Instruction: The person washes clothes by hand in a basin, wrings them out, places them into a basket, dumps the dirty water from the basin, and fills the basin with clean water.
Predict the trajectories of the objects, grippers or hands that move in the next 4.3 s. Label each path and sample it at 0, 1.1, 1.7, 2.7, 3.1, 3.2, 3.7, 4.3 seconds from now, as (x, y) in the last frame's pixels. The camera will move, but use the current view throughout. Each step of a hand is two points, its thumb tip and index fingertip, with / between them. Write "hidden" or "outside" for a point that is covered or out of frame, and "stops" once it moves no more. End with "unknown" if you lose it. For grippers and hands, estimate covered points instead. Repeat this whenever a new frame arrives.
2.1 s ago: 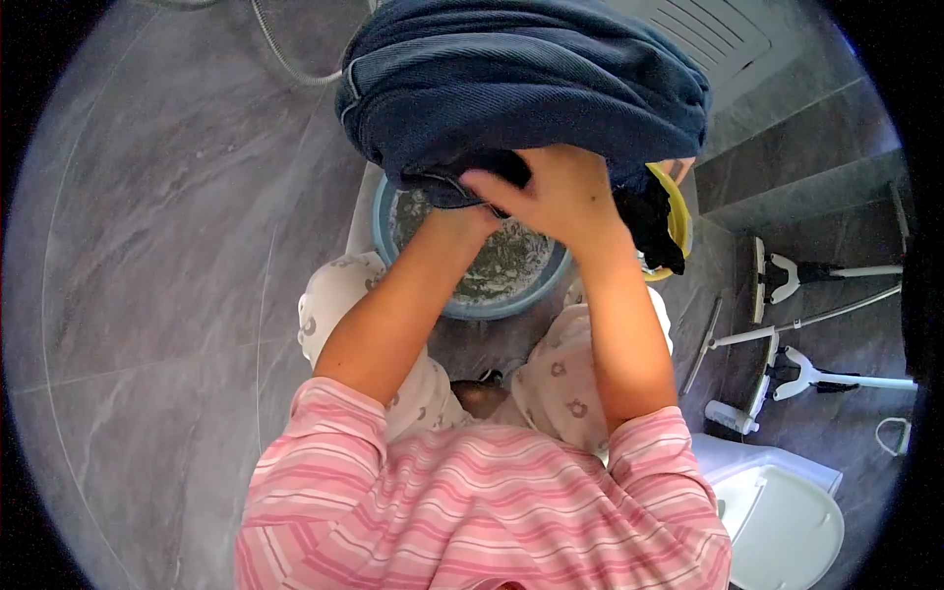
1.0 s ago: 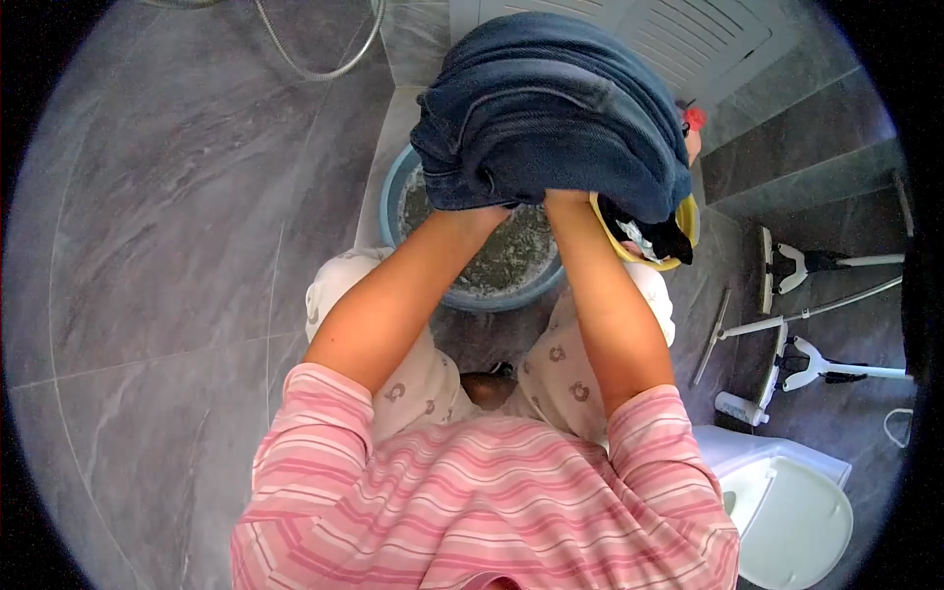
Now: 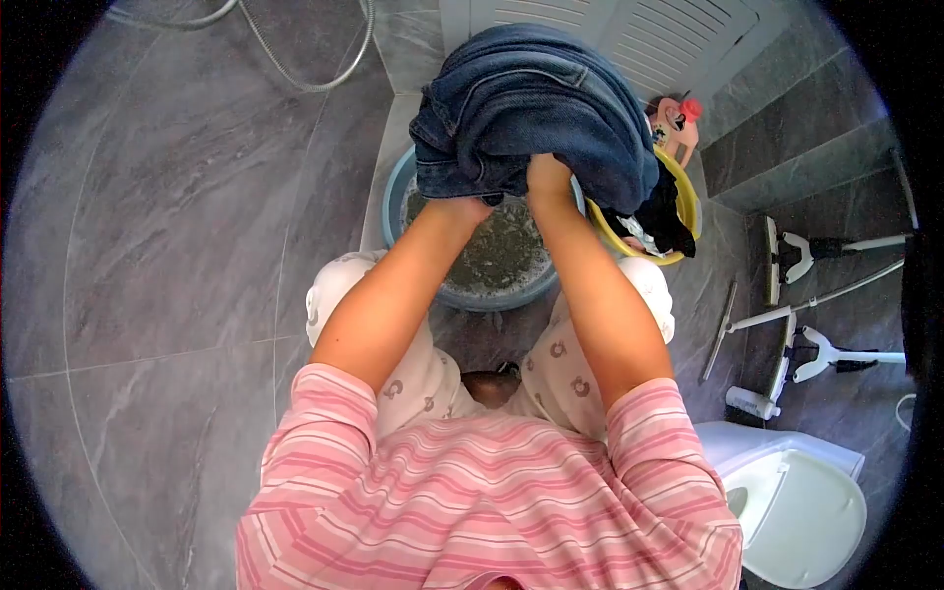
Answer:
blue denim jeans: (531, 109) (531, 108) (531, 118) (528, 137) (516, 120) (500, 118) (470, 152) (486, 166)
left hand: (453, 119)/(485, 102) (450, 114)/(487, 99) (454, 124)/(494, 117) (454, 131)/(489, 116) (427, 114)/(464, 97) (411, 116)/(445, 94) (378, 131)/(405, 111) (351, 146)/(377, 127)
right hand: (531, 124)/(538, 107) (528, 127)/(538, 113) (519, 106)/(530, 81) (535, 126)/(542, 103) (532, 150)/(519, 137) (523, 176)/(506, 173) (600, 159)/(573, 158) (618, 230)/(610, 214)

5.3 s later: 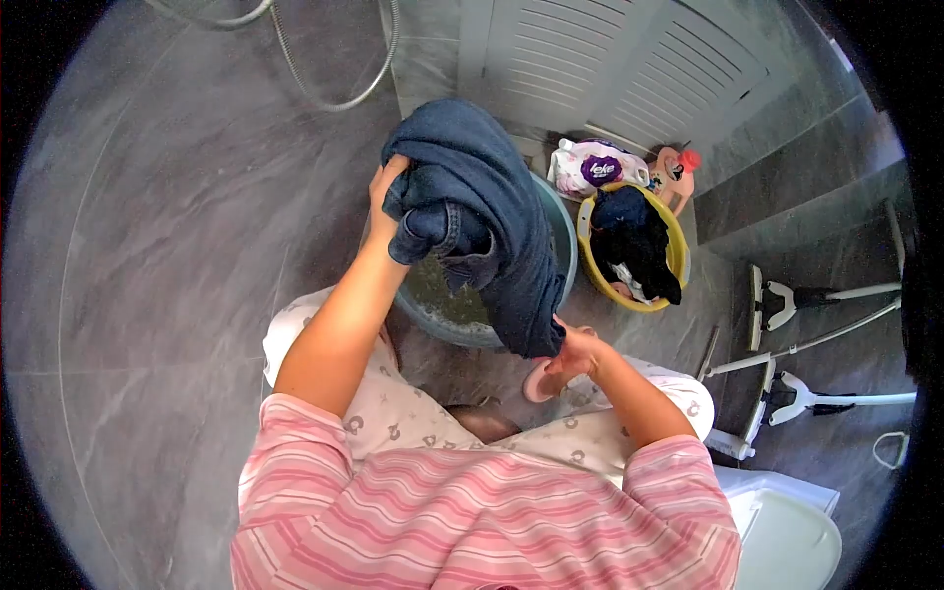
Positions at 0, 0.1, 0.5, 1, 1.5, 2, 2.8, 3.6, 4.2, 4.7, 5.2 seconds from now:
blue denim jeans: (479, 214) (482, 217) (478, 197) (494, 202) (550, 195) (512, 223) (531, 231) (530, 152) (531, 154) (551, 152) (512, 158)
left hand: (403, 145)/(438, 132) (406, 142)/(442, 129) (406, 131)/(438, 117) (454, 179)/(452, 141) (428, 180)/(453, 174) (508, 220)/(536, 235) (507, 158)/(514, 166) (435, 95)/(437, 86) (445, 87)/(441, 59) (476, 157)/(461, 113) (420, 140)/(435, 140)
right hand: (549, 313)/(526, 337) (548, 324)/(526, 349) (561, 316)/(553, 299) (594, 240)/(561, 242) (695, 195)/(718, 185) (503, 337)/(490, 333) (495, 378)/(463, 364) (670, 226)/(663, 203) (562, 293)/(518, 257) (652, 214)/(634, 203) (587, 190)/(615, 182)

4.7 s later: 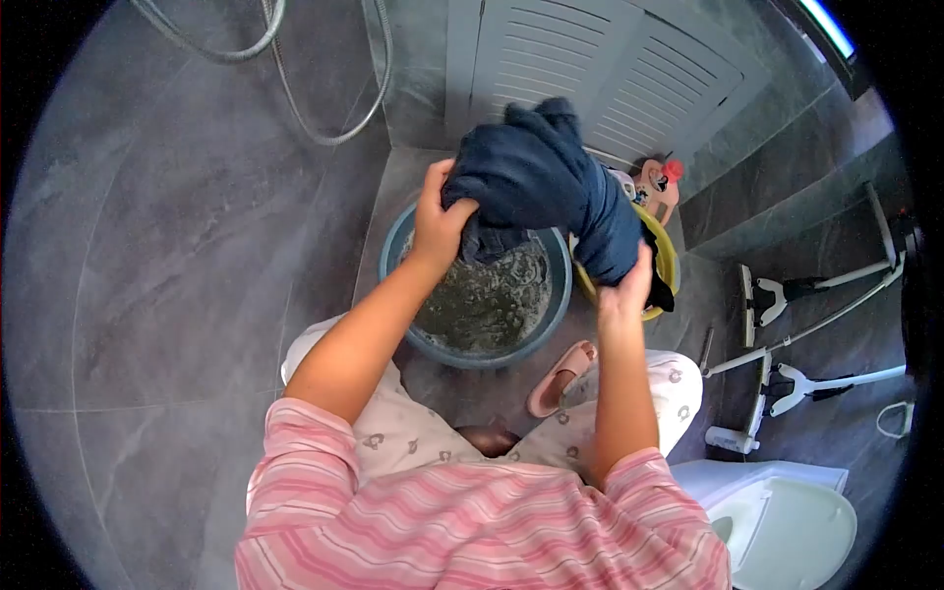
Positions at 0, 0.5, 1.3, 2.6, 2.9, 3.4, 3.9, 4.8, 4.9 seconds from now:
blue denim jeans: (541, 180) (507, 191) (481, 293) (535, 281) (614, 244) (636, 240) stops
left hand: (479, 205)/(462, 162) (426, 189)/(437, 185) (493, 245)/(507, 270) (521, 273)/(523, 288) (603, 244)/(599, 253) (559, 309)/(554, 300) (444, 326)/(421, 311) (458, 337)/(461, 337) (457, 336)/(461, 335)
right hand: (639, 239)/(623, 229) (580, 233)/(604, 224) (535, 401)/(538, 397) (585, 320)/(593, 302) (656, 265)/(672, 250) (603, 299)/(601, 278) (492, 331)/(514, 311) (497, 339)/(495, 340) (497, 338)/(495, 339)

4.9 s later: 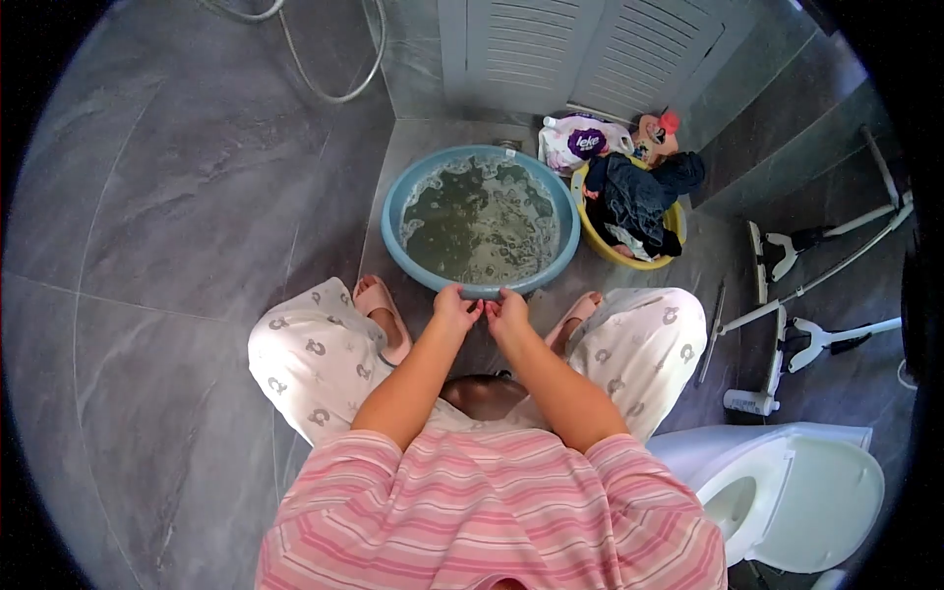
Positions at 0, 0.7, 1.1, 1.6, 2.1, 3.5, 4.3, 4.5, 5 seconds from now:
blue plastic basin: (481, 223) (484, 205) (482, 198) (482, 183) (482, 182) (478, 240) (483, 223) (487, 221) (493, 195)
left hand: (460, 284)/(464, 284) (456, 240)/(462, 243) (455, 210)/(466, 215) (464, 153)/(477, 159) (453, 147)/(462, 155) (445, 301)/(440, 307) (421, 230)/(427, 234) (421, 236)/(431, 240) (443, 267)/(455, 268)
right hand: (502, 287)/(500, 288) (515, 238)/(517, 242) (519, 209)/(520, 212) (524, 149)/(518, 154) (515, 139)/(517, 143) (505, 310)/(503, 319) (536, 206)/(537, 216) (530, 178)/(534, 187) (481, 173)/(493, 181)

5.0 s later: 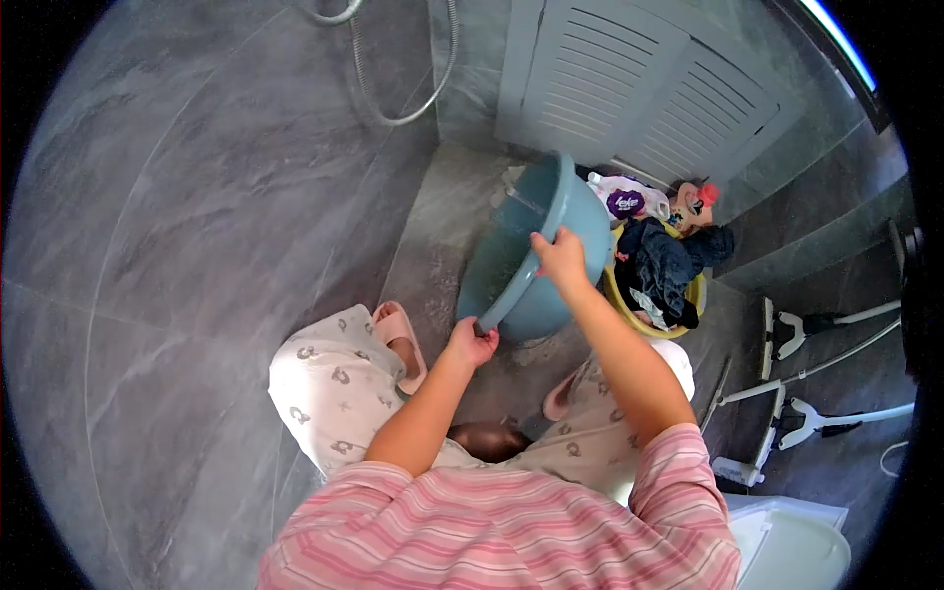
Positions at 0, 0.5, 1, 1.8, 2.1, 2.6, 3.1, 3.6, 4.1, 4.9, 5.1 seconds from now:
blue plastic basin: (534, 251) (517, 215) (536, 189) (512, 203) (487, 248) (479, 258) (468, 257) stops
small grey wet wipe: (547, 189) (547, 189) (547, 189) (547, 189) (547, 189) (547, 189) (547, 189) (547, 189) (547, 189) (545, 181) (553, 171)
left hand: (473, 315)/(484, 318) (508, 321)/(512, 325) (518, 305)/(521, 315) (472, 281)/(475, 283) (450, 301)/(426, 303) (433, 312)/(416, 303) (494, 242)/(476, 228) (547, 222)/(545, 210) (542, 203)/(537, 203) (533, 174)/(528, 172) (543, 178)/(539, 174)
right hand: (533, 235)/(543, 244) (473, 267)/(492, 266) (482, 269)/(506, 272) (549, 243)/(568, 245) (534, 294)/(543, 292) (514, 329)/(521, 349) (567, 258)/(573, 254) (573, 235)/(571, 228) (544, 222)/(539, 214) (556, 186)/(555, 186) (562, 161)/(558, 158)

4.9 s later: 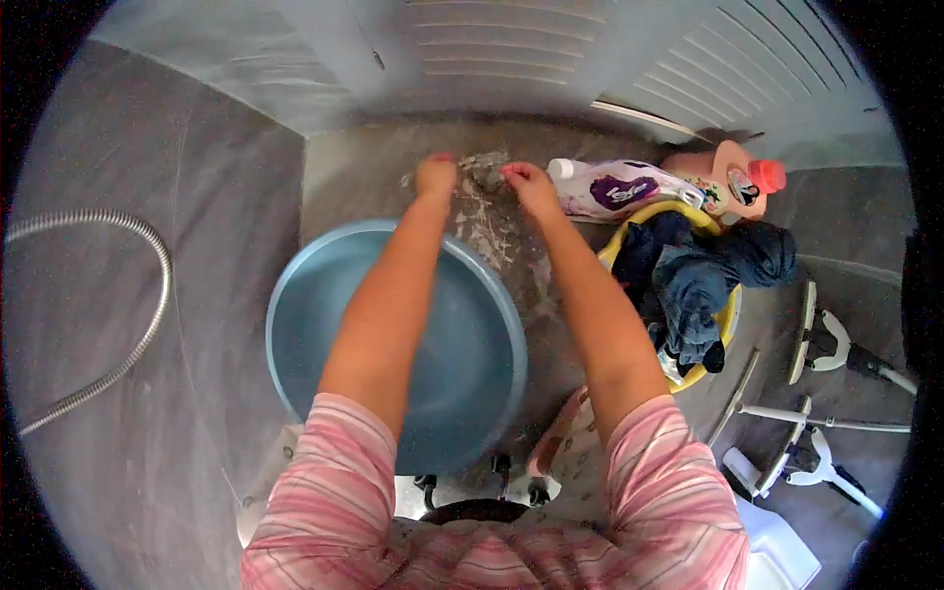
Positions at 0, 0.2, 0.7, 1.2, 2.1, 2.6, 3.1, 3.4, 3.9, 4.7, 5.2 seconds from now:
small grey wet wipe: (482, 171) (484, 175) (553, 220) (583, 249) (555, 289) hidden hidden hidden hidden hidden outside
left hand: (459, 166)/(454, 156) (472, 185)/(467, 170) (508, 210)/(513, 187) (533, 269)/(525, 247) (546, 281)/(540, 280) (561, 275)/(577, 279) (581, 278)/(593, 282) (579, 288)/(595, 296) (572, 304)/(563, 303) (659, 563)/(658, 545) outside
right hand: (501, 178)/(500, 174) (493, 161)/(485, 156) (612, 217)/(597, 205) (576, 247)/(586, 224) (555, 258)/(546, 264) (579, 263)/(557, 283) (605, 283)/(564, 293) (604, 295)/(570, 302) (601, 243)/(591, 247) (678, 519)/(676, 503) outside

